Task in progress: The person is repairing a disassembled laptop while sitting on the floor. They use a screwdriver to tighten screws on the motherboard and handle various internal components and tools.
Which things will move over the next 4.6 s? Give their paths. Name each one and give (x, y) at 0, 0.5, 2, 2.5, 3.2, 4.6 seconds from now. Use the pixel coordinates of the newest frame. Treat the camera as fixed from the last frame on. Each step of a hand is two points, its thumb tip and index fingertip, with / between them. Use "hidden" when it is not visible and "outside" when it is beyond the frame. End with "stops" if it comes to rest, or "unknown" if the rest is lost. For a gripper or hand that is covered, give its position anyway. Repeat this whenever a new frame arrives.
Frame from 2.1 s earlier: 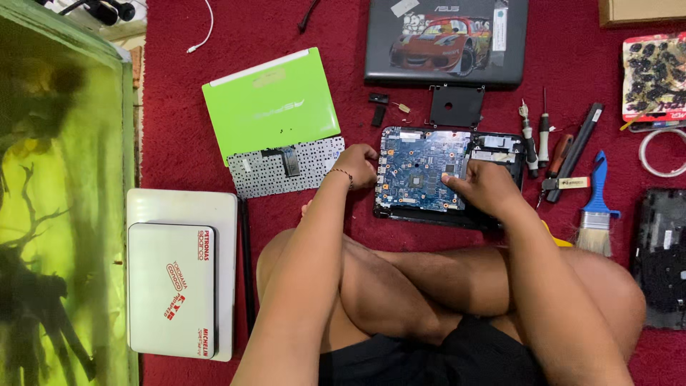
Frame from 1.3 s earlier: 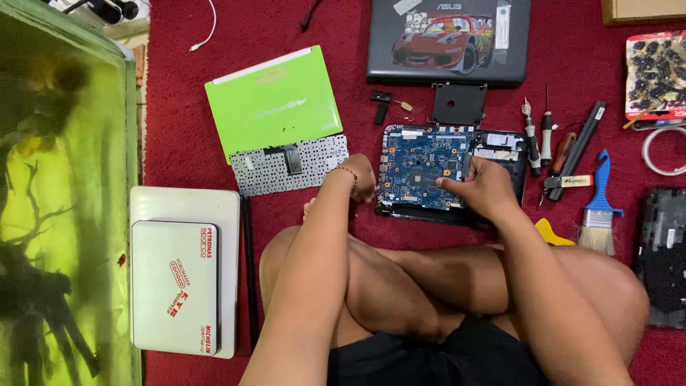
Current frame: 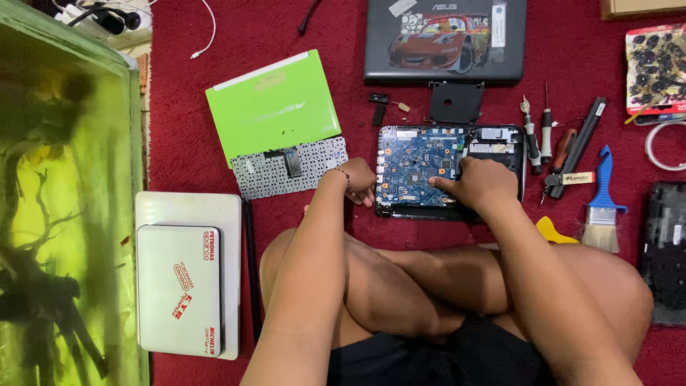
black and grey bit screwdriver: (531, 135) (531, 135) (531, 135) (531, 135) (535, 132) (486, 162)
left hand: (372, 187)/(373, 195) (389, 179)/(373, 193) (390, 180)/(382, 155) (395, 181)/(388, 164) (399, 175)/(387, 172) (422, 227)/(418, 228)
right hand: (431, 180)/(465, 174) (430, 180)/(463, 174) (384, 208)/(400, 193) (429, 198)/(437, 187) (527, 143)/(537, 143) (503, 163)/(508, 158)

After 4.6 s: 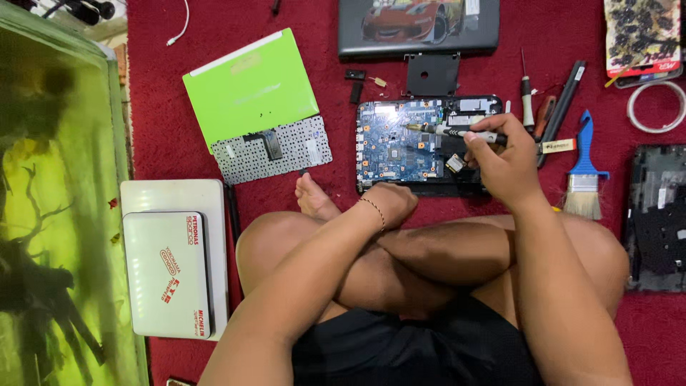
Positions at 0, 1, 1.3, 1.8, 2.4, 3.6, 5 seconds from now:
black and grey bit screwdriver: (456, 133) (464, 130) (463, 131) (462, 132) (393, 178) (358, 189) (350, 185)
left hand: (401, 205)/(399, 207) (395, 137)/(397, 134) (393, 137)/(395, 133) (394, 140)/(394, 136) (365, 162)/(351, 155) (332, 152)/(323, 141) (342, 115)/(342, 110)
right hand: (471, 132)/(476, 127) (472, 124)/(489, 120) (476, 124)/(492, 118) (474, 125)/(491, 120) (390, 182)/(398, 171) (355, 187)/(358, 175) (357, 181)/(363, 178)

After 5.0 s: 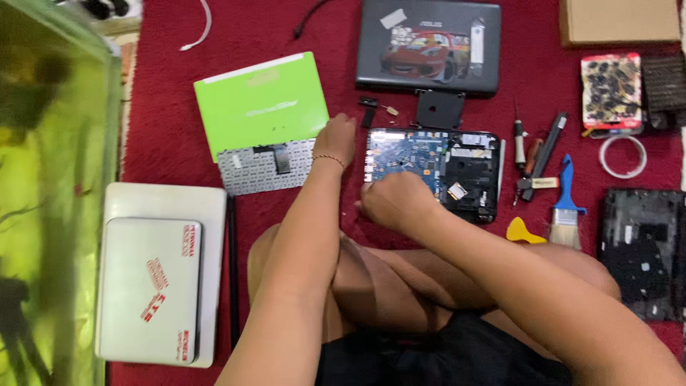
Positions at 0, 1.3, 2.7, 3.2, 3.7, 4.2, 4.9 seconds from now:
black and grey bit screwdriver: (367, 203) (364, 211) (361, 208) (363, 209) (361, 208) (370, 204) (486, 159)
left hand: (352, 137)/(351, 133) (353, 111)/(348, 103) (371, 97)/(368, 97) (373, 98)/(368, 98) (372, 97)/(367, 95) (382, 107)/(378, 102) (422, 146)/(422, 137)
right hand: (374, 200)/(378, 197) (369, 203)/(379, 192) (364, 199)/(380, 193) (372, 194)/(378, 193) (364, 199)/(370, 189) (372, 205)/(375, 192) (488, 161)/(508, 162)

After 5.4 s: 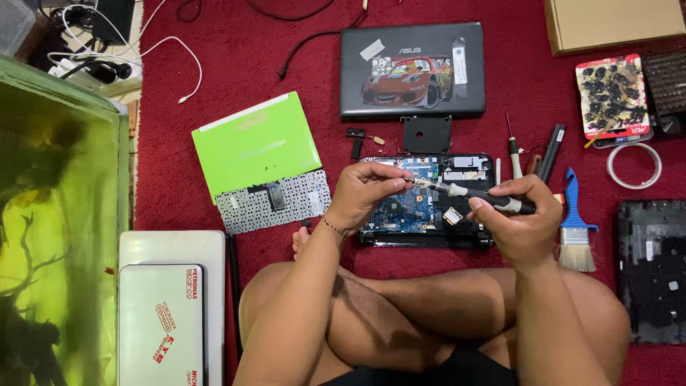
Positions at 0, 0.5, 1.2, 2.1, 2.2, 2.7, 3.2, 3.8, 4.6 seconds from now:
black and grey bit screwdriver: (472, 195) (476, 195) (467, 155) (447, 152) (446, 151) (430, 149) (430, 151) (425, 146) (431, 148)
left hand: (403, 184)/(403, 175) (406, 184)/(408, 177) (422, 205)/(424, 178) (425, 209)/(427, 180) (425, 209)/(427, 179) (425, 210)/(426, 179) (429, 216)/(425, 178) stops
right hand: (475, 197)/(496, 196) (480, 198)/(501, 195) (464, 154)/(475, 145) (441, 154)/(452, 146) (438, 155)/(449, 145) (425, 143)/(443, 136) (430, 145)/(449, 139) (424, 144)/(437, 131) (427, 142)/(447, 137)

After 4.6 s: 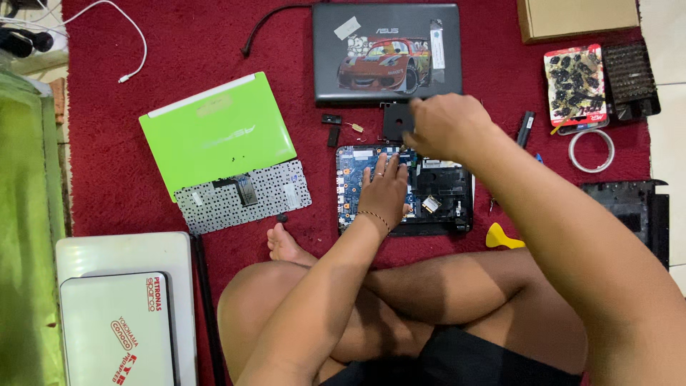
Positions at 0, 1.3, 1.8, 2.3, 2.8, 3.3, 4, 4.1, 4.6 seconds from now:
black and grey bit screwdriver: (414, 135) (415, 135) (542, 120) (430, 193) (449, 180) stops
left hand: (407, 206)/(404, 167) (409, 205)/(404, 165) (408, 208)/(409, 167) (406, 211)/(409, 170) (406, 208)/(403, 206) (400, 207)/(400, 204) (360, 186)/(362, 185) (363, 191)/(365, 189) (367, 196)/(366, 191)
right hand: (411, 129)/(430, 123) (417, 139)/(422, 124) (540, 143)/(538, 132) (433, 211)/(436, 194) (437, 202)/(440, 195) stops

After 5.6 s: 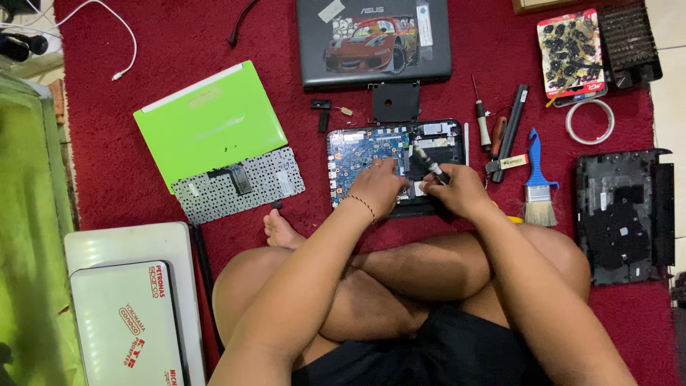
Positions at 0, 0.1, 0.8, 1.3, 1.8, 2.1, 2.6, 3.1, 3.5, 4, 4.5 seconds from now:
black and grey bit screwdriver: (432, 166) (431, 169) (438, 169) (380, 249) (368, 245) (367, 242) (389, 231) (448, 159) (444, 160) (428, 145) (463, 152)
left hand: (396, 198)/(402, 189) (396, 197)/(401, 190) (405, 201)/(410, 199) (389, 207)/(412, 190) (391, 203)/(411, 190) (387, 205)/(410, 190) (395, 203)/(409, 186) (403, 172)/(411, 159) (405, 168)/(412, 166) (374, 135)/(377, 147) (393, 147)/(392, 139)
right hand: (426, 188)/(428, 181) (426, 188)/(428, 183) (428, 184)/(438, 183) (386, 252)/(391, 247) (373, 248)/(380, 237) (367, 248)/(381, 238) (393, 243)/(396, 237) (418, 173)/(411, 169) (419, 170)/(415, 170) (446, 162)/(441, 137) (472, 150)/(485, 150)

